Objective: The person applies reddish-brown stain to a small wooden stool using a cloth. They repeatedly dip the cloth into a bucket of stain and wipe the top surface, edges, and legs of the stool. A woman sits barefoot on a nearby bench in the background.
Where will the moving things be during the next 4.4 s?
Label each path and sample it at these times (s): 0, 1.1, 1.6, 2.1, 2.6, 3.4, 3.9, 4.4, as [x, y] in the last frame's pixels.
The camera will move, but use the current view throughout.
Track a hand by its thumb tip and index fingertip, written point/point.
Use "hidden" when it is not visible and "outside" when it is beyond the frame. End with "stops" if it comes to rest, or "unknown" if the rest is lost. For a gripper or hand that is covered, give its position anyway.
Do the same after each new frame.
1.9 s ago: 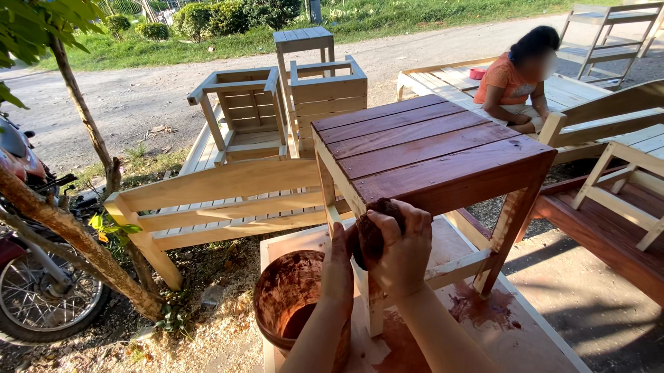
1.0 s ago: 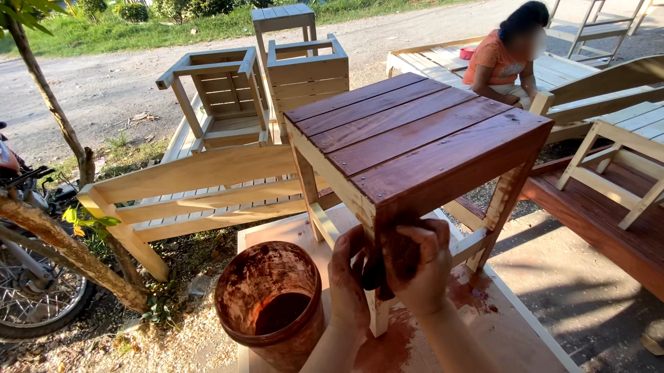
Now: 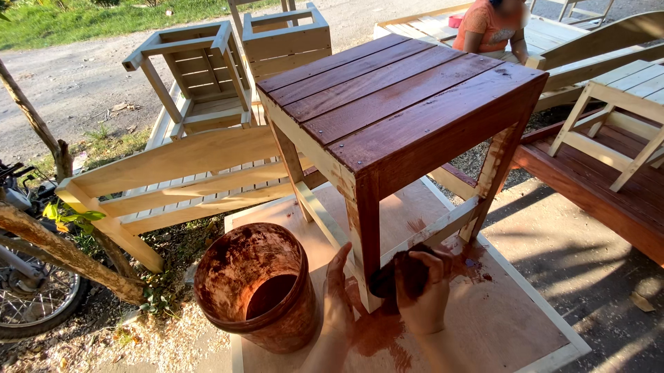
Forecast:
dark stain-soaked cloth: [403, 278] [382, 311] [390, 314] [385, 311] [392, 309] [390, 309] [408, 286] [391, 305]
left hand: [336, 261]/[348, 247] [336, 269]/[352, 255] [340, 277]/[347, 277] [355, 300]/[364, 280] [356, 303]/[367, 287] [362, 296]/[371, 282] [355, 294]/[362, 283] [358, 302]/[369, 277]
right hand: [395, 269]/[412, 256] [374, 308]/[385, 289] [379, 323]/[401, 282] [389, 317]/[389, 287] [382, 321]/[407, 272] [381, 325]/[391, 290] [401, 306]/[404, 278] [379, 315]/[388, 290]

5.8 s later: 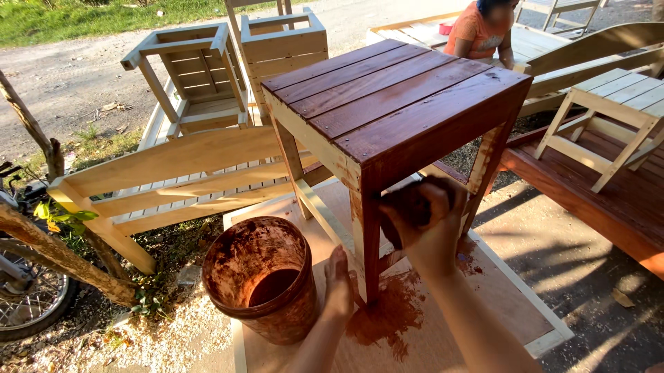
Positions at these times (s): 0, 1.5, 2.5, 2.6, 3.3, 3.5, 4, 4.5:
dark stain-soaked cloth: [407, 209] [380, 173] [378, 301] [380, 301] [411, 259] [452, 232] [459, 232] [386, 283]
left hand: [338, 247]/[339, 241] [320, 196]/[330, 179] [334, 259]/[336, 245] [335, 259]/[338, 246] [336, 254]/[332, 245] [334, 257]/[338, 246] [332, 267]/[331, 254] [332, 265]/[331, 249]
right hand: [383, 206]/[415, 188] [370, 158]/[405, 138] [369, 301]/[384, 282] [373, 308]/[380, 280] [414, 237]/[446, 237] [456, 220]/[476, 226] [467, 219]/[480, 225] [380, 276]/[403, 270]

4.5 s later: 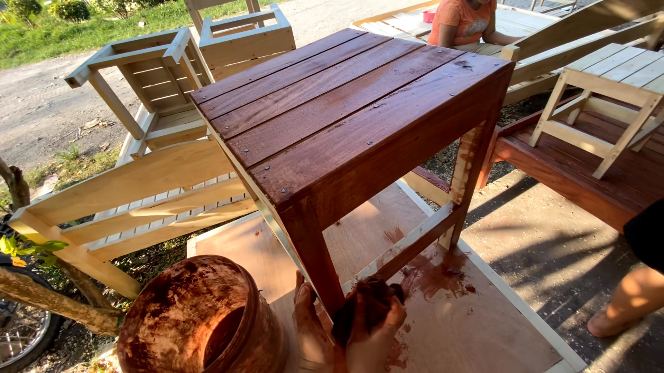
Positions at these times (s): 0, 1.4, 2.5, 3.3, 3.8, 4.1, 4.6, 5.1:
dark stain-soaked cloth: [365, 307] [475, 209] [398, 265] [363, 270] [416, 282] [481, 221] [465, 217] [390, 283]
left hand: [302, 291]/[304, 271] [304, 291]/[300, 271] [301, 281]/[316, 269] [305, 276]/[321, 258] [306, 277]/[321, 263] [308, 281]/[317, 266] [302, 283]/[315, 272] [307, 277]/[314, 263]
right hand: [359, 299]/[384, 290] [474, 191]/[503, 193] [388, 264]/[404, 237] [358, 280]/[362, 253] [391, 277]/[387, 261] [471, 204]/[485, 189] [452, 215]/[454, 193] [385, 280]/[383, 248]

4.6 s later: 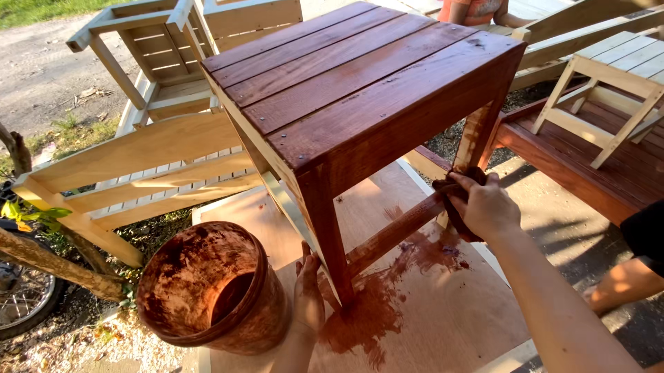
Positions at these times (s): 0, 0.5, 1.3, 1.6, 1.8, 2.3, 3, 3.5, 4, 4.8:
dark stain-soaked cloth: [463, 199] [387, 258] [360, 216] [349, 225] [348, 238] [348, 250] [355, 243] [361, 248] [351, 251] [471, 213]
left hand: [303, 255]/[316, 246] [310, 249]/[315, 237] [307, 225]/[296, 202] [317, 228]/[298, 201] [313, 230]/[303, 210] [289, 230]/[284, 215] [307, 251]/[298, 233] [312, 247]/[303, 236] stops
right hand: [450, 197]/[454, 176] [383, 255]/[382, 225] [362, 186]/[352, 174] [342, 234]/[339, 192] [339, 253]/[327, 204] [363, 262]/[338, 237] [349, 263]/[331, 232] [389, 260]/[353, 228] [370, 280]/[339, 248] [462, 209]/[485, 173]

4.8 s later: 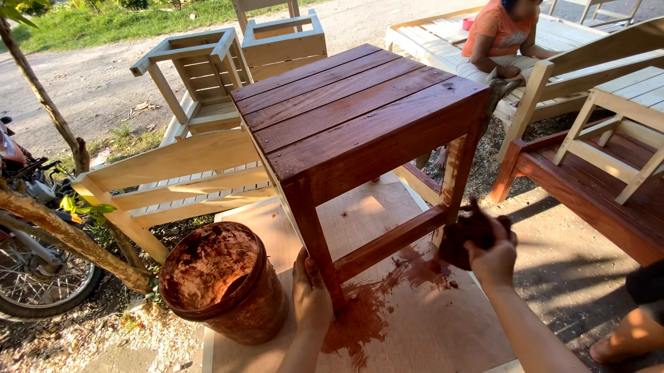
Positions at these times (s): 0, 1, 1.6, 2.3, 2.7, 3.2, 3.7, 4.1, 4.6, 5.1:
dark stain-soaked cloth: [469, 238] [346, 281] [427, 261] [393, 208] [423, 182] [416, 184] [405, 198] [425, 170] [421, 204] [411, 184]
left hand: [310, 257]/[310, 244] [311, 257]/[309, 245] [375, 281]/[356, 258] [386, 200]/[386, 197] [413, 162]/[403, 155] [416, 181]/[406, 171] [407, 203]/[385, 205] [428, 171]/[404, 144] [414, 213]/[401, 200] [431, 189]/[403, 183]
right hand: [461, 234]/[483, 201] [335, 298]/[350, 264] [422, 261]/[433, 234] [472, 157]/[460, 149] [445, 154]/[435, 136] [446, 160]/[438, 133] [449, 156]/[436, 131] [452, 164]/[437, 133] [455, 164]/[441, 134] [454, 174]/[442, 136]

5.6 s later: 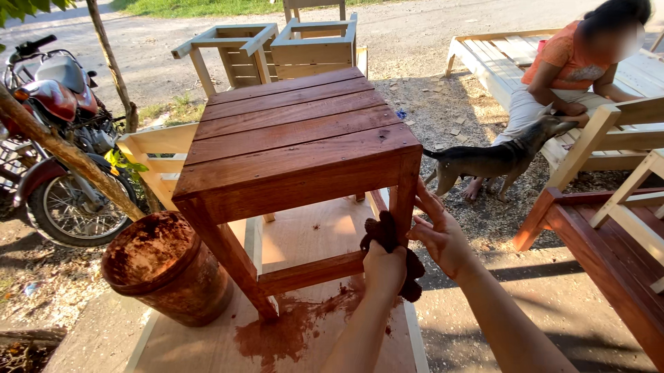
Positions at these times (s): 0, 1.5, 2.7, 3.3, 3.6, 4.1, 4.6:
dark stain-soaked cloth: [394, 252] [381, 222] [394, 288] [396, 313] [366, 278] [388, 291] [380, 308]
left hand: [401, 245]/[386, 245] [395, 236]/[385, 217] [402, 290]/[382, 264] [400, 320]/[386, 300] [377, 284]/[368, 271] [398, 302]/[385, 266] [371, 317]/[371, 285]
right hand: [412, 229]/[419, 179] [422, 239]/[424, 183] [412, 302]/[409, 262] [406, 300]/[404, 261] [408, 299]/[406, 262] [408, 308]/[407, 265] [420, 297]/[395, 293]

